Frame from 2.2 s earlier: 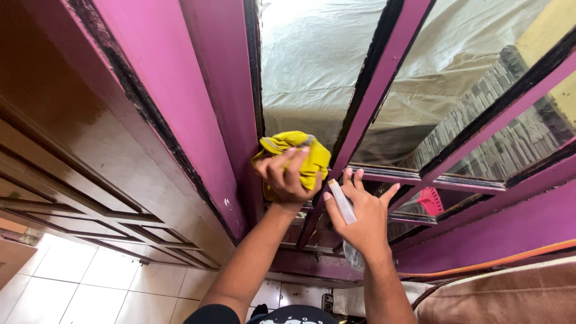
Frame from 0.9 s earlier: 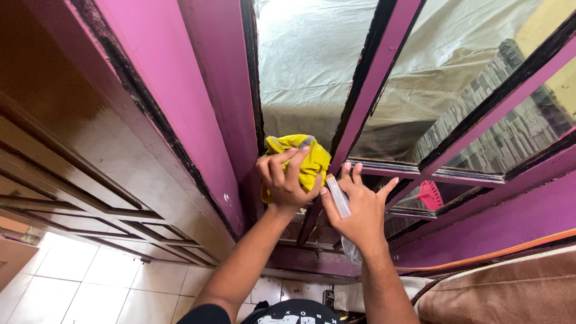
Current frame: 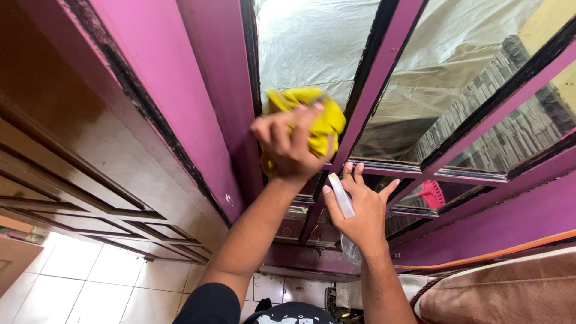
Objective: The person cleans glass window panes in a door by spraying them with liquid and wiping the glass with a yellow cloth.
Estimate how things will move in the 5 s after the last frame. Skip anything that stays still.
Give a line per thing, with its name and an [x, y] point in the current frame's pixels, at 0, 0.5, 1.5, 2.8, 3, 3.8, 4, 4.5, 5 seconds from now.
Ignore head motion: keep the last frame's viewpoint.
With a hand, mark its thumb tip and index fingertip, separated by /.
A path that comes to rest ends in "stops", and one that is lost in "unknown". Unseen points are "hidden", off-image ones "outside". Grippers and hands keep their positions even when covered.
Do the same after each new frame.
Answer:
yellow cloth: [304, 124] [303, 140] [298, 153] [292, 150] [285, 132] [297, 153] [298, 152] [298, 153] [291, 103]
left hand: [335, 131]/[321, 110] [321, 141]/[311, 127] [320, 156]/[309, 141] [309, 151]/[302, 137] [306, 137]/[295, 122] [320, 156]/[316, 146] [316, 158]/[309, 145] [321, 154]/[318, 144] [314, 107]/[306, 93]

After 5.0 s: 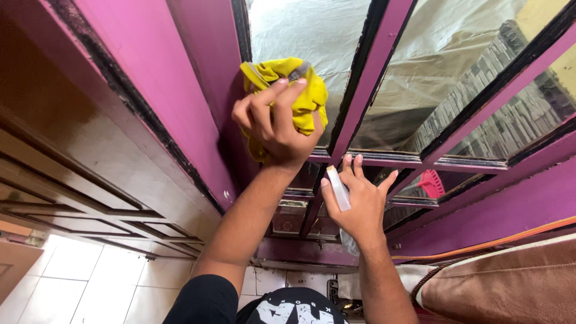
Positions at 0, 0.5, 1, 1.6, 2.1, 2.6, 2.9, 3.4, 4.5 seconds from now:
yellow cloth: [284, 101] [294, 128] [295, 152] [290, 184] [288, 178] [292, 156] [292, 157] [292, 158] [294, 171]
left hand: [307, 104]/[299, 90] [321, 131]/[313, 114] [315, 159]/[301, 141] [301, 182]/[305, 175] [302, 182]/[298, 176] [319, 158]/[308, 143] [316, 159]/[306, 144] [317, 162]/[307, 146] [322, 173]/[310, 160]

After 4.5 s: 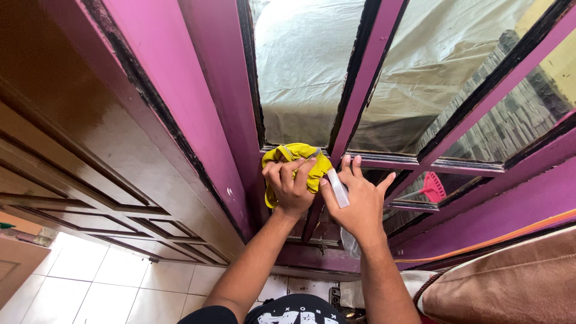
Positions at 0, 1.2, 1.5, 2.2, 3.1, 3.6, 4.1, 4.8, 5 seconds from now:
yellow cloth: [295, 170] [294, 170] [297, 154] [289, 126] [305, 131] [299, 145] [298, 149] stops
left hand: [323, 172]/[311, 160] [321, 173]/[311, 160] [328, 157]/[318, 144] [310, 129]/[298, 116] [327, 132]/[318, 119] [320, 148]/[310, 138] [314, 153]/[305, 139] [317, 160]/[299, 138] [325, 164]/[297, 139]

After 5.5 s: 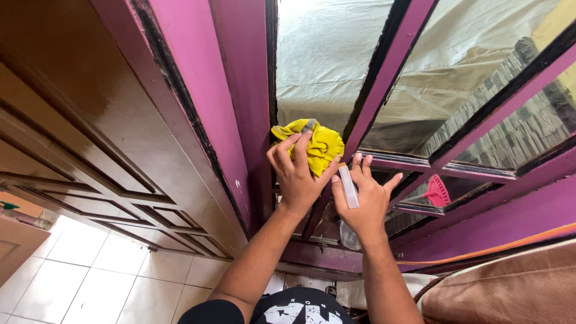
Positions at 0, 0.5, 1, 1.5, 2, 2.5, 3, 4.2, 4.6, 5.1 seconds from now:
yellow cloth: [309, 148] [291, 186] [275, 192] [279, 190] [280, 190] [279, 191] [281, 162] [317, 137] [338, 89] [330, 68]
clear spray bottle with orange nozzle: [350, 206] [348, 212] [336, 189] [336, 194] [339, 196] [344, 196] [352, 187] [363, 195] [364, 199] [364, 202]
left hand: [336, 158]/[308, 132] [303, 176]/[280, 163] [290, 189]/[262, 176] [294, 189]/[269, 175] [295, 189]/[269, 174] [294, 190]/[269, 173] [301, 162]/[272, 147] [346, 138]/[325, 115] [372, 102]/[355, 64] [363, 80]/[347, 35]
right hand: [335, 181]/[341, 168] [345, 190]/[344, 176] [337, 161]/[328, 158] [335, 169]/[326, 173] [340, 170]/[331, 169] [357, 173]/[344, 165] [361, 161]/[353, 157] [377, 170]/[369, 165] [375, 175]/[370, 166] [376, 179]/[370, 172]

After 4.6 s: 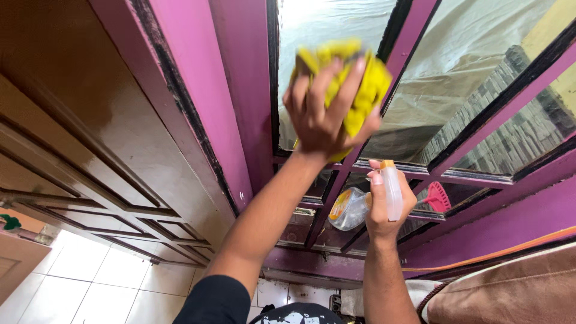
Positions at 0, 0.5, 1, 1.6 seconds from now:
yellow cloth: [342, 93] [334, 72] [327, 150] [347, 120]
left hand: [376, 105]/[359, 69] [368, 84]/[352, 40] [357, 161]/[353, 131] [368, 137]/[368, 103]
right hand: [379, 177]/[373, 168] [380, 181]/[373, 173] [381, 183]/[374, 176] [373, 187]/[366, 180]

